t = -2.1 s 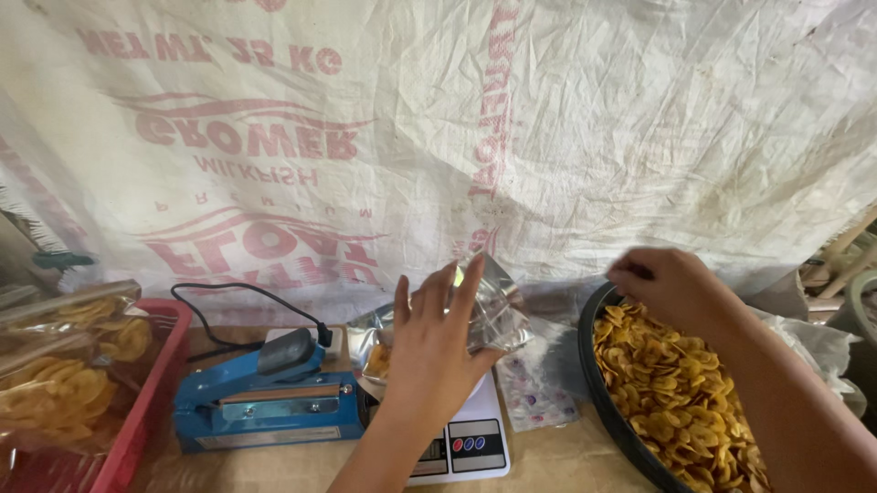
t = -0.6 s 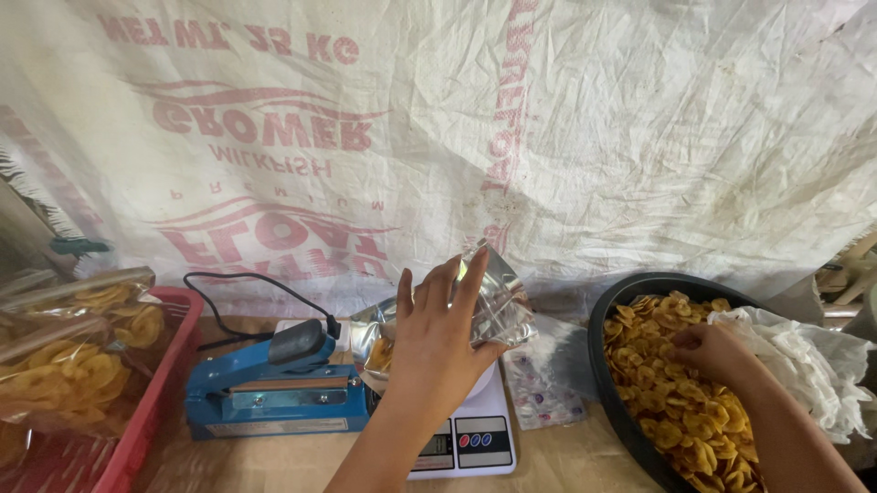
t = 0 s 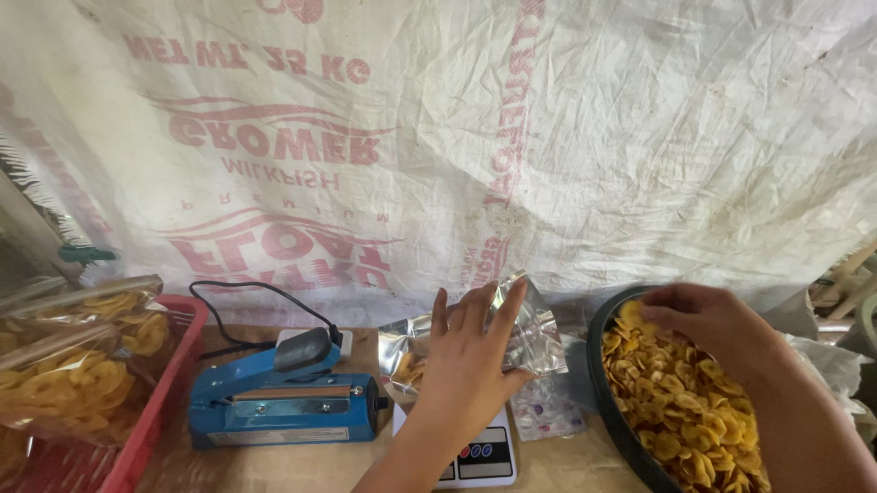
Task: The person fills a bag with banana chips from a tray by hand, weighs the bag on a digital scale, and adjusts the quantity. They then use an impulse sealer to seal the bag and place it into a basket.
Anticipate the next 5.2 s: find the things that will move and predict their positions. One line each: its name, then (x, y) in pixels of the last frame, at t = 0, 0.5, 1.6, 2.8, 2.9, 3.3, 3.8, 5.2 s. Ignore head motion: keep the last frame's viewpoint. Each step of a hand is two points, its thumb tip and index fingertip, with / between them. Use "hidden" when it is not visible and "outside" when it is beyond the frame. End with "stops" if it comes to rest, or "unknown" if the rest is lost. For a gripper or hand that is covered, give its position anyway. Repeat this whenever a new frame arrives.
silver foil pouch: (518, 340) (491, 320) (483, 315) (488, 320) (487, 320) (486, 318) (486, 320) (499, 322)
left hand: (530, 377)/(517, 280) (514, 359)/(487, 260) (508, 355)/(480, 256) (514, 358)/(486, 260) (514, 359)/(486, 260) (512, 357)/(484, 259) (509, 357)/(483, 259) (532, 361)/(496, 257)
right hand: (644, 313)/(642, 307) (621, 298)/(624, 290) (640, 371)/(643, 359) (675, 351)/(661, 349) (675, 355)/(667, 355) (684, 358)/(675, 362) (664, 388)/(656, 382) (642, 296)/(636, 293)

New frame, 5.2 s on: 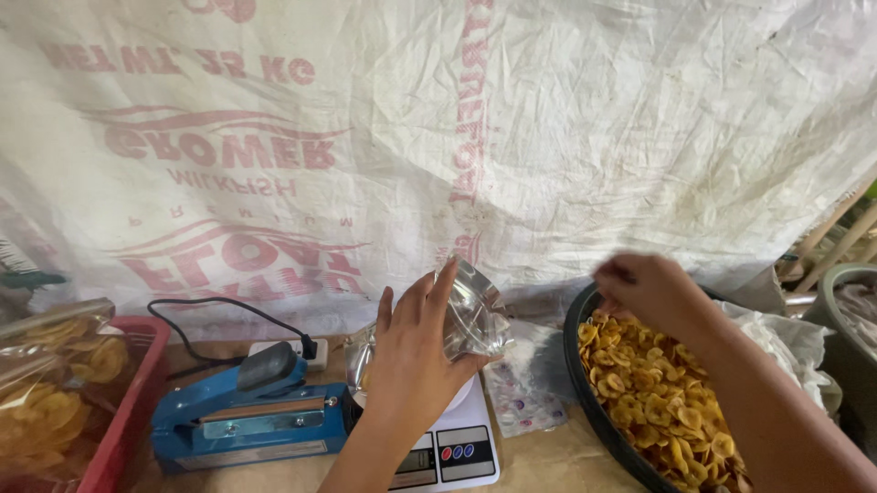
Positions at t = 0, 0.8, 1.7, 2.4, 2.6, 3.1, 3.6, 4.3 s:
right hand: (601, 283)/(596, 281) (643, 377)/(635, 368) (677, 303)/(667, 295) (649, 332)/(655, 327) (649, 319)/(653, 317) (490, 281)/(493, 273) (592, 284)/(599, 278) (640, 333)/(634, 328)

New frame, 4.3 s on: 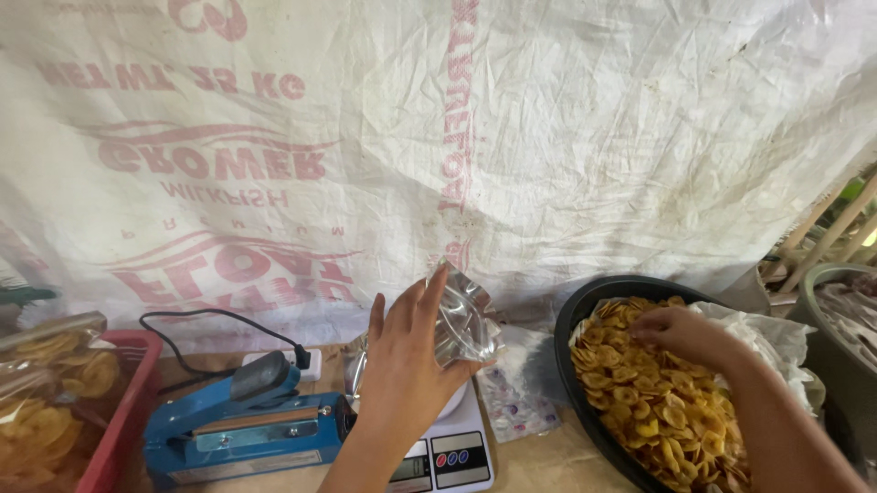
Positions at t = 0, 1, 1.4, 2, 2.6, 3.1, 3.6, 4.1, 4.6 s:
silver foil pouch: (447, 329) (444, 329) (441, 326) (443, 329) (457, 339) (464, 342) (454, 334) (454, 333) (465, 340)
pinch of banana chips: hidden hidden hidden hidden (607, 313) (487, 304) hidden hidden hidden
left hand: (489, 366)/(439, 266) (481, 366)/(436, 265) (478, 366)/(433, 265) (483, 365)/(436, 264) (484, 378)/(448, 278) (495, 373)/(455, 280) (488, 371)/(447, 270) (489, 365)/(446, 267) (496, 375)/(456, 275)
right hand: (633, 337)/(627, 331) (637, 345)/(630, 325) (651, 341)/(637, 317) (653, 316)/(651, 308) (611, 321)/(622, 321) (490, 315)/(475, 276) (634, 342)/(636, 314) (658, 312)/(645, 304) (634, 305)/(633, 304)

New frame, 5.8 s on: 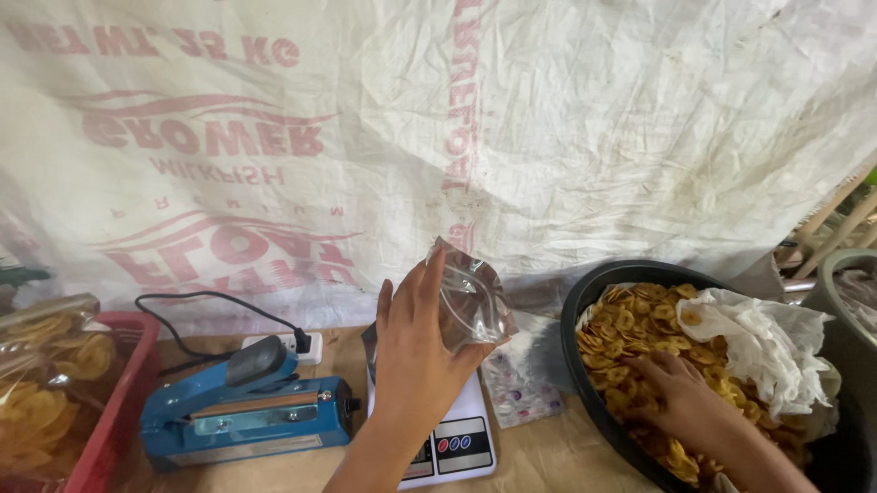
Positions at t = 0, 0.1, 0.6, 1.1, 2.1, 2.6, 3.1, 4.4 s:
right hand: (630, 413)/(632, 360) (647, 380)/(648, 353) (690, 344)/(694, 341) (661, 380)/(669, 373) (686, 396)/(683, 389) (669, 406)/(678, 403) (650, 424)/(653, 397) (651, 389)/(650, 370)

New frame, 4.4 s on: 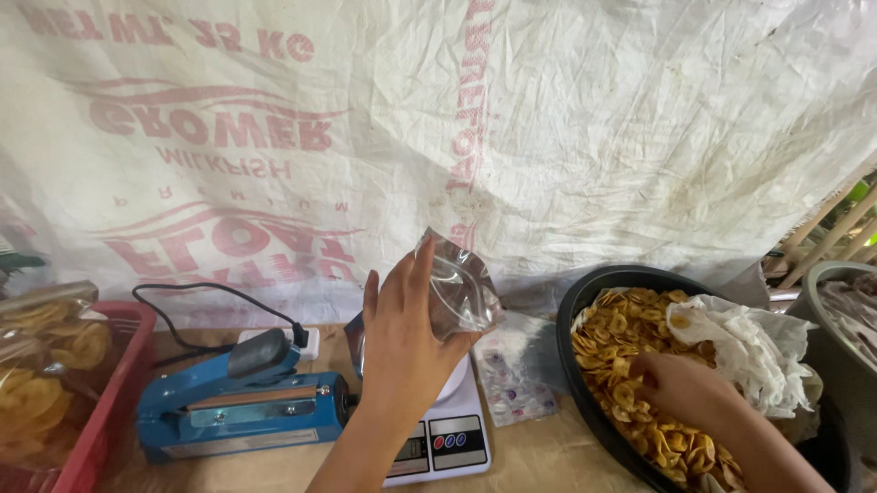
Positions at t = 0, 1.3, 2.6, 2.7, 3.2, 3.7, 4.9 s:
right hand: (639, 389)/(638, 370) (634, 389)/(648, 387) (646, 406)/(677, 370) (644, 392)/(655, 361) (620, 303)/(617, 289) (639, 307)/(625, 294) (627, 300)/(625, 302)

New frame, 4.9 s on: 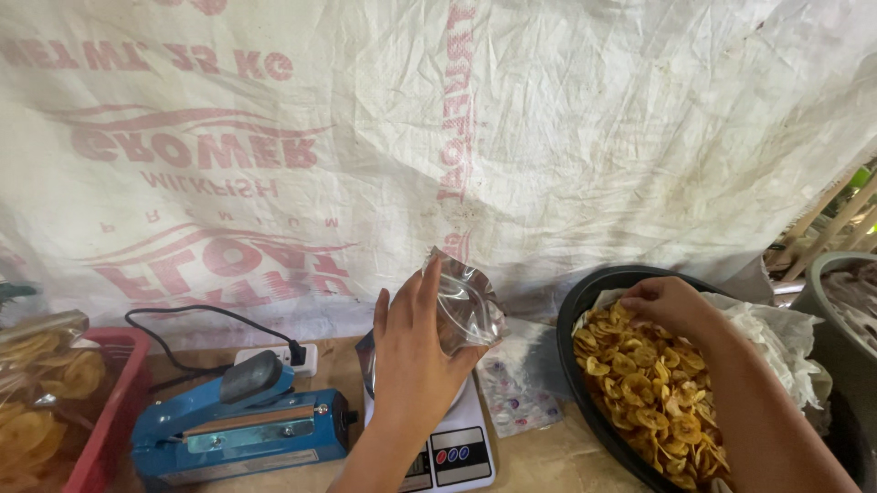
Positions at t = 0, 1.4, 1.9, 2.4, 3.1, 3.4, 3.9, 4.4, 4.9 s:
silver foil pouch: (449, 314) (443, 312) (441, 311) (444, 314) (455, 318) (444, 316) (465, 333) (435, 307) (450, 313)
single banana chip: hidden hidden hidden hidden hidden (538, 434) (538, 434) (533, 383) (528, 337)
left hand: (491, 344)/(431, 260) (486, 344)/(422, 256) (486, 339)/(419, 256) (490, 345)/(425, 259) (494, 351)/(439, 260) (487, 345)/(424, 258) (497, 362)/(453, 273) (479, 336)/(414, 251) (491, 342)/(430, 257)
right hand: (627, 305)/(625, 307) (636, 347)/(643, 343) (632, 332)/(625, 334) (604, 359)/(609, 354) (602, 333)/(602, 332) (604, 362)/(618, 353) (502, 299)/(515, 293) (545, 434)/(534, 414) (546, 338)/(545, 323)

